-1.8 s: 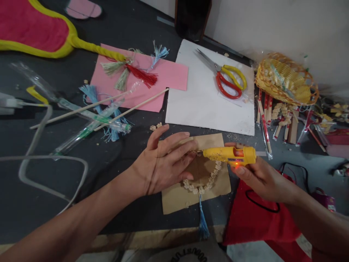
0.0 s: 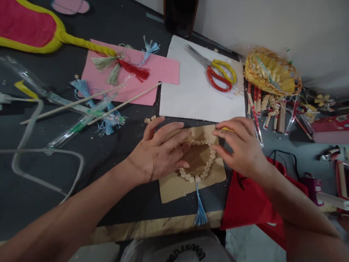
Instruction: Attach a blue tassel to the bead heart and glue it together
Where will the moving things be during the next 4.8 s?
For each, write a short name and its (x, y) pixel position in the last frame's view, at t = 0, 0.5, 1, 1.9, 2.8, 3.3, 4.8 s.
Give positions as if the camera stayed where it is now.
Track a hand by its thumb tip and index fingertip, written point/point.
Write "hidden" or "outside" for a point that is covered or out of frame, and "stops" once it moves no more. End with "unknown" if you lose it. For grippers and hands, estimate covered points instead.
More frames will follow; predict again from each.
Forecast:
yellow hot glue gun: (226, 130) (236, 130) stops
right hand: (217, 144)/(214, 136) (197, 144)/(195, 143) (195, 145)/(194, 145) (194, 145)/(195, 145) (195, 145)/(197, 147) (197, 146)/(199, 148) (196, 144)/(196, 147)

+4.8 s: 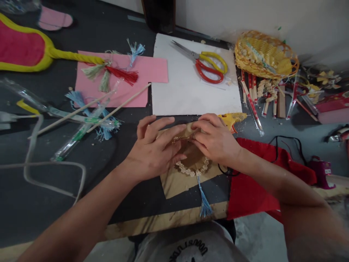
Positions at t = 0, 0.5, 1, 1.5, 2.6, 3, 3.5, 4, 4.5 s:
yellow hot glue gun: (231, 120) (231, 120) (231, 120) (229, 123) (266, 124) (235, 144) (222, 149) (221, 150) (221, 152)
left hand: (183, 153)/(182, 144) (181, 149)/(185, 144) (187, 139)/(187, 137) stops
right hand: (192, 139)/(193, 142) (197, 136)/(195, 140) (198, 140)/(194, 142) (225, 137)/(224, 131) (264, 142)/(271, 127) (237, 160)/(229, 157) (223, 163)/(223, 169) (218, 165)/(216, 164) (218, 169)/(214, 152)

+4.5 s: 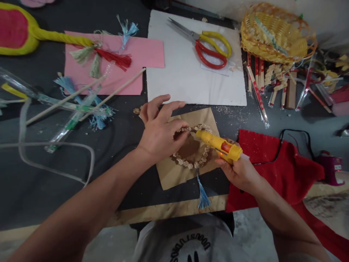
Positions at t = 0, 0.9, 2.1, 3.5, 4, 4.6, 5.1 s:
yellow hot glue gun: (221, 145) (231, 139) (226, 140) (224, 140) (225, 139) stops
right hand: (216, 161)/(213, 145) (225, 155)/(219, 156) (223, 154)/(219, 152) (221, 153)/(212, 146) (223, 153)/(214, 148) (228, 152)/(223, 154) (224, 152)/(226, 159)

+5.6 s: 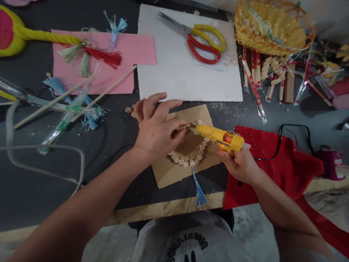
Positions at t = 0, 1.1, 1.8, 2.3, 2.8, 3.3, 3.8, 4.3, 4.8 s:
yellow hot glue gun: (221, 138) (227, 136) (225, 136) (227, 137) (227, 137) (232, 135) (228, 136) (226, 138) (225, 138)
left hand: (183, 128)/(186, 127) (185, 127)/(185, 127) (185, 127)/(186, 126) (185, 126)/(184, 126) (185, 126)/(185, 126) (191, 127)/(191, 123) (190, 125)/(190, 125) stops
right hand: (217, 151)/(212, 143) (222, 149)/(223, 155) (220, 150)/(222, 154) (223, 150)/(223, 155) (224, 150)/(222, 153) (228, 148)/(226, 154) (225, 149)/(221, 150) (221, 151)/(216, 139) (220, 152)/(217, 136)

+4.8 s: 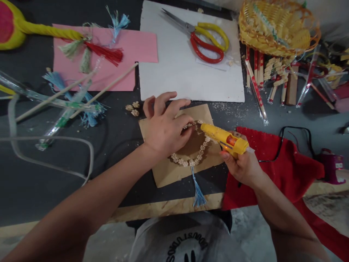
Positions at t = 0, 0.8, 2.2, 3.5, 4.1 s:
yellow hot glue gun: (226, 139) (227, 140) (233, 133) (247, 138) (235, 139)
left hand: (190, 124)/(190, 125) (191, 124)/(190, 126) (191, 124)/(190, 125) (194, 130)/(198, 120) (196, 123)/(198, 124)
right hand: (220, 153)/(218, 136) (220, 154)/(218, 140) (226, 147)/(227, 151) (245, 153)/(232, 145) (235, 152)/(228, 152)

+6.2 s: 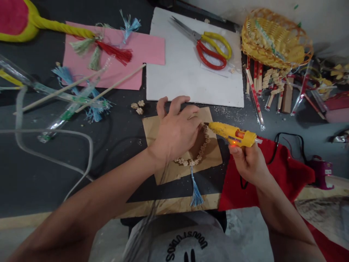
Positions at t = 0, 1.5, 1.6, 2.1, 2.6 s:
right hand: (231, 147)/(229, 145) (237, 147)/(229, 147) stops

